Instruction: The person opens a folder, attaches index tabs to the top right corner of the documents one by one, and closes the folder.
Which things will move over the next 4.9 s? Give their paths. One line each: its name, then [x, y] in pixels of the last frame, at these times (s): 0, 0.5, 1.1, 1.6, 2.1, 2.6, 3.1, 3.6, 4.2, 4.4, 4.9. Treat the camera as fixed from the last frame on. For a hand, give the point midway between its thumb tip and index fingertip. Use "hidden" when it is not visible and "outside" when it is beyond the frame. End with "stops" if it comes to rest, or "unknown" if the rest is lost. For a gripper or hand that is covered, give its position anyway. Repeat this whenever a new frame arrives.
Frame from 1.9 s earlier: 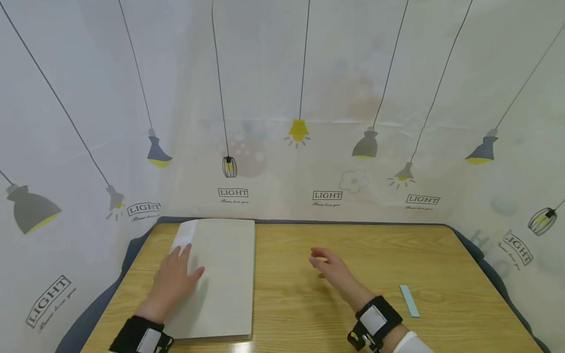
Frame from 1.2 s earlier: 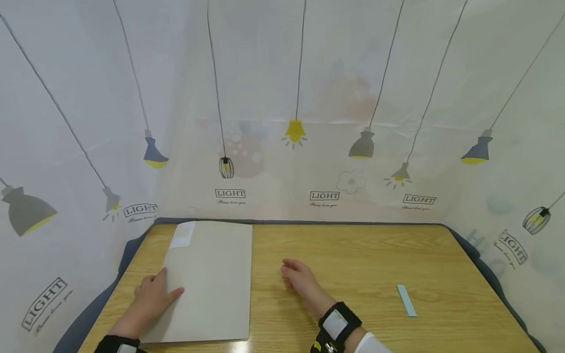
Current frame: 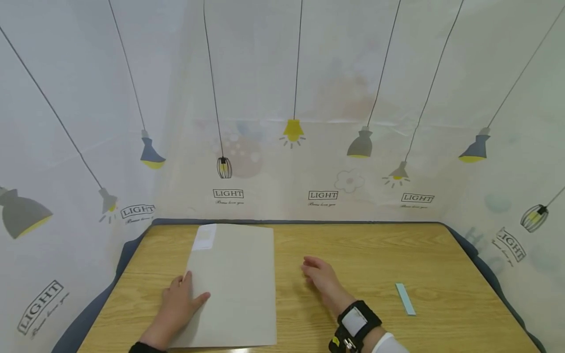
beige folder with clipped documents: [232, 281] [255, 283] [279, 286] [294, 285] [297, 286] [297, 283] [296, 284] [298, 281] [282, 281] [275, 281] [243, 288]
left hand: [204, 278] [226, 280] [252, 281] [266, 282] [269, 282] [283, 290] [299, 320] [295, 309] [267, 300] [261, 298] [220, 306]
right hand: [304, 258] [319, 256] [334, 254] [342, 253] [345, 253] [347, 255] [349, 257] [349, 260] [342, 275] [340, 281] [341, 283]

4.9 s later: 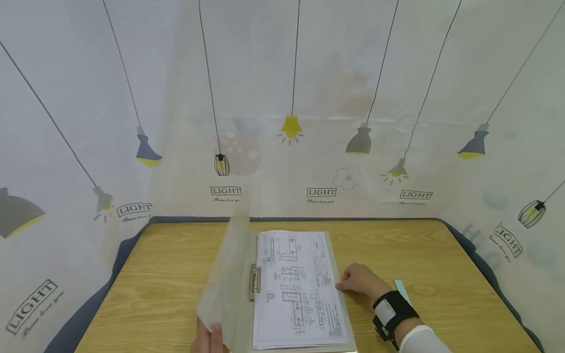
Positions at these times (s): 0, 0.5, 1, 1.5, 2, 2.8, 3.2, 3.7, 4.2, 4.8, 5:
beige folder with clipped documents: [242, 286] [234, 287] [234, 287] [235, 286] [235, 286] [235, 286] [237, 278] [235, 282] [229, 275] [220, 268] [220, 269]

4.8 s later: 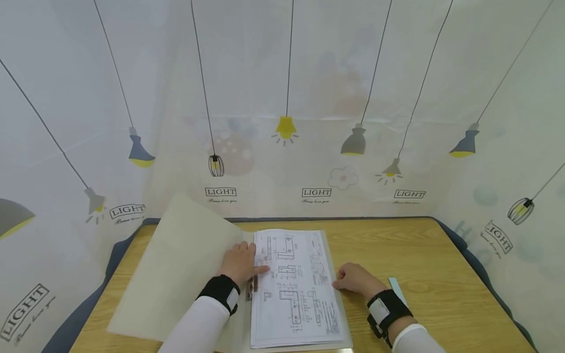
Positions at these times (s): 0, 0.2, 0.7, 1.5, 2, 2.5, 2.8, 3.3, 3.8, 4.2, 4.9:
pad of light blue index tabs: [396, 288] [396, 288] [396, 288] [396, 288] [396, 287] [396, 287] [394, 285] [379, 278] [350, 268] [335, 273] [329, 275]
right hand: [335, 279] [335, 279] [335, 280] [357, 279] [390, 289] [394, 293] [393, 289] [380, 280] [349, 267] [332, 270] [326, 273]

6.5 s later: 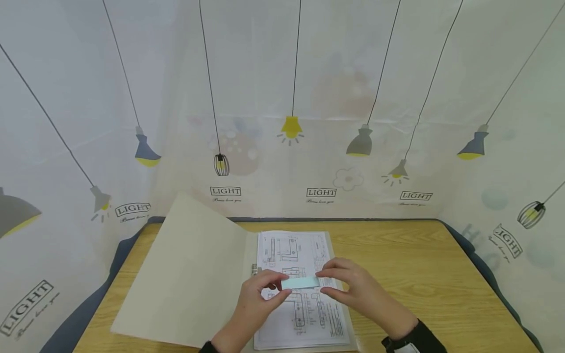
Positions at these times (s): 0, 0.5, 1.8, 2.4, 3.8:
pad of light blue index tabs: [300, 282] [300, 286] [303, 294] [305, 297] [305, 298]
single light blue index tab: hidden hidden [309, 291] [304, 291] [309, 278]
left hand: [292, 279] [292, 282] [297, 286] [299, 291] [298, 292]

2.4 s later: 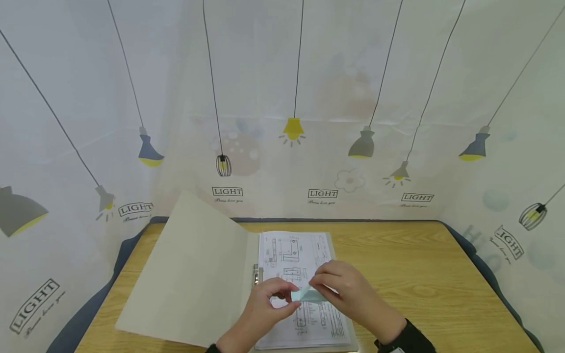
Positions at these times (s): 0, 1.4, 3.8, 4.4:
single light blue index tab: [305, 291] [310, 278] [322, 267] [321, 266]
left hand: [300, 291] [300, 292] [294, 342] [296, 289]
right hand: [311, 281] [318, 272] [330, 265] [329, 262]

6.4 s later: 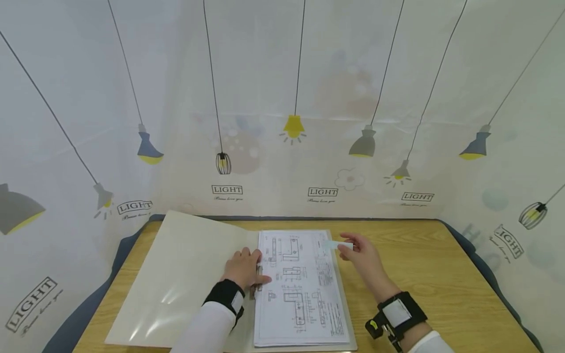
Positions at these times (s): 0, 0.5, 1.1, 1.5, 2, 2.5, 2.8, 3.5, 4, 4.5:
single light blue index tab: [340, 245] [336, 234] [331, 234] [327, 236] [323, 239] stops
right hand: [337, 238] [332, 229] [329, 231] [328, 232] [325, 233] stops

